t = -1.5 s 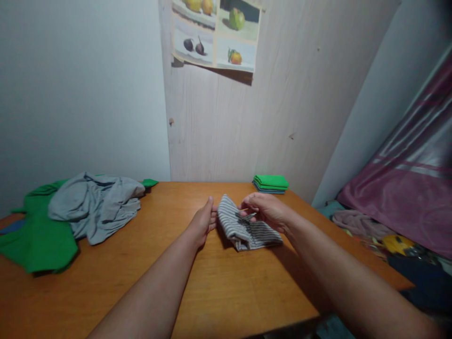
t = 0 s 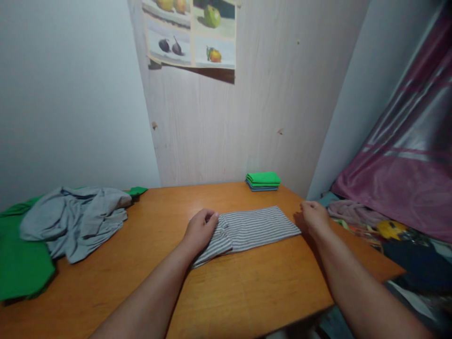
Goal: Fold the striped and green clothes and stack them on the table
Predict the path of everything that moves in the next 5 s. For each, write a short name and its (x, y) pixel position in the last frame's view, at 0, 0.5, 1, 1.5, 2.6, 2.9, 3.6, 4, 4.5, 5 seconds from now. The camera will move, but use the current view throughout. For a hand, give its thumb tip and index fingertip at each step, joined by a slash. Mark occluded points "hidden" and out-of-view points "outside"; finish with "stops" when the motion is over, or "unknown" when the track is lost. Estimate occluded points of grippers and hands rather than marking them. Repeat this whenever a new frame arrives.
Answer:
grey and white striped polo shirt: (247, 231) (241, 234) (233, 239) (222, 243) (220, 235) (220, 235) (223, 227) (222, 225) stops
left hand: (219, 215)/(217, 219) (199, 205)/(198, 214) (165, 201)/(167, 208) unknown
right hand: (297, 202)/(294, 206) (233, 219)/(238, 225) (204, 225)/(211, 223) (201, 208)/(203, 210) (265, 216)/(258, 206) (264, 218)/(258, 213) (261, 217)/(259, 213) (263, 232)/(260, 220) (261, 215)/(254, 206) (259, 213)/(257, 213)

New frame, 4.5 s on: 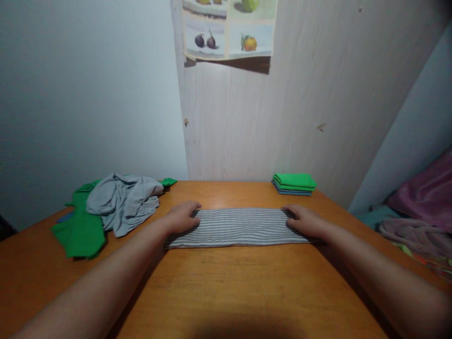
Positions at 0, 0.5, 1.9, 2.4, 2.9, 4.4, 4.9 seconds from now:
grey and white striped polo shirt: (242, 227) (241, 226) (243, 218) (244, 235) (249, 240) (215, 245) (234, 226)
left hand: (198, 220)/(200, 210) (197, 220)/(195, 218) (179, 217)/(184, 215) (168, 219)/(173, 217) (216, 225)/(202, 228) (164, 234)/(173, 230) (178, 212)/(178, 212)
right hand: (289, 222)/(281, 210) (287, 219)/(284, 218) (307, 233)/(305, 235) (326, 267)/(317, 266) (316, 291)/(308, 292) (256, 217)/(261, 215) (286, 207)/(290, 206)

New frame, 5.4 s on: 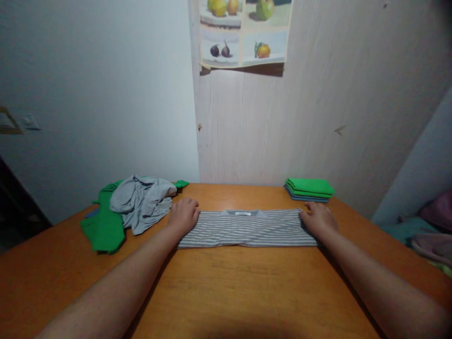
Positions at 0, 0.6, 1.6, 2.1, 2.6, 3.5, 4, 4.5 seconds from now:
grey and white striped polo shirt: (247, 229) (243, 230) (247, 261) (246, 261) (242, 257) (236, 258) (240, 261) (249, 259)
left hand: (199, 209)/(197, 209) (208, 225)/(203, 222) (162, 307)/(168, 312) (172, 265)/(172, 261) (190, 252)/(188, 240) (188, 262)/(190, 255) (176, 264)/(181, 260) (188, 273)/(188, 275)
right hand: (303, 210)/(305, 206) (287, 225)/(287, 225) (355, 298)/(349, 296) (343, 265)/(340, 268) (282, 225)/(283, 229) (262, 219)/(262, 218) (298, 270)/(291, 259) (348, 264)/(354, 271)

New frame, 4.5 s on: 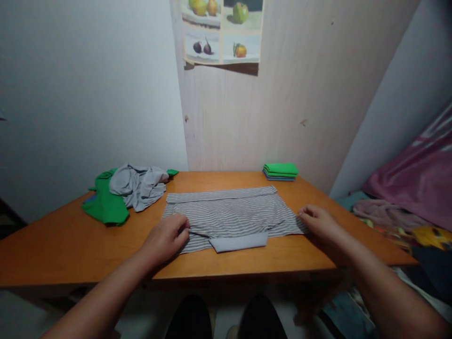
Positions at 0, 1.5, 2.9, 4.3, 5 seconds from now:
left hand: (186, 231)/(186, 233) (185, 214)/(184, 216) (218, 205)/(211, 202) (194, 197)/(194, 196) (184, 194)/(183, 197)
right hand: (298, 215)/(301, 219) (279, 206)/(278, 206) (231, 203)/(236, 202) (267, 192)/(265, 192) (281, 191)/(280, 190)

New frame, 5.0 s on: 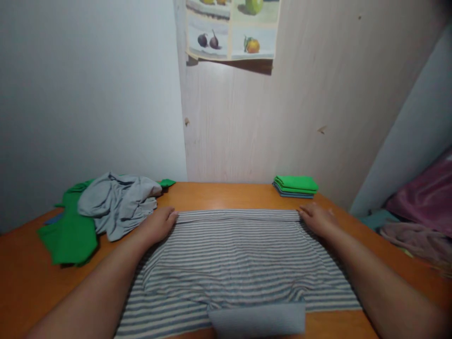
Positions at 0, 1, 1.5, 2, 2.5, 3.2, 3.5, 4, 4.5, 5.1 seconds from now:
left hand: (179, 213)/(177, 216) (176, 219)/(181, 217) (197, 229)/(199, 228) (195, 224)/(199, 224) (197, 221)/(199, 223) (200, 218)/(203, 216) (210, 232)/(212, 219) (210, 235)/(211, 220) (209, 234)/(211, 219) (202, 228)/(195, 214)

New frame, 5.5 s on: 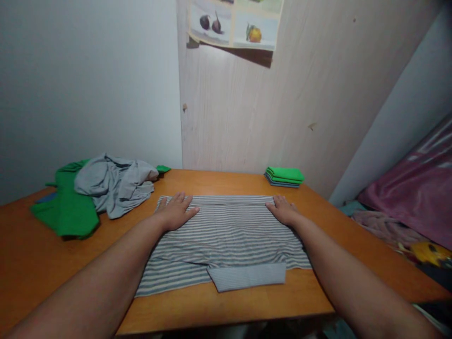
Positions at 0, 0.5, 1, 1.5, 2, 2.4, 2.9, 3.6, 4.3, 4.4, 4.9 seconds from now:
grey and white striped polo shirt: (227, 237) (227, 237) (227, 237) (232, 237) (229, 241) (232, 241) (232, 238) (249, 250) (246, 250) (247, 249) (242, 246)

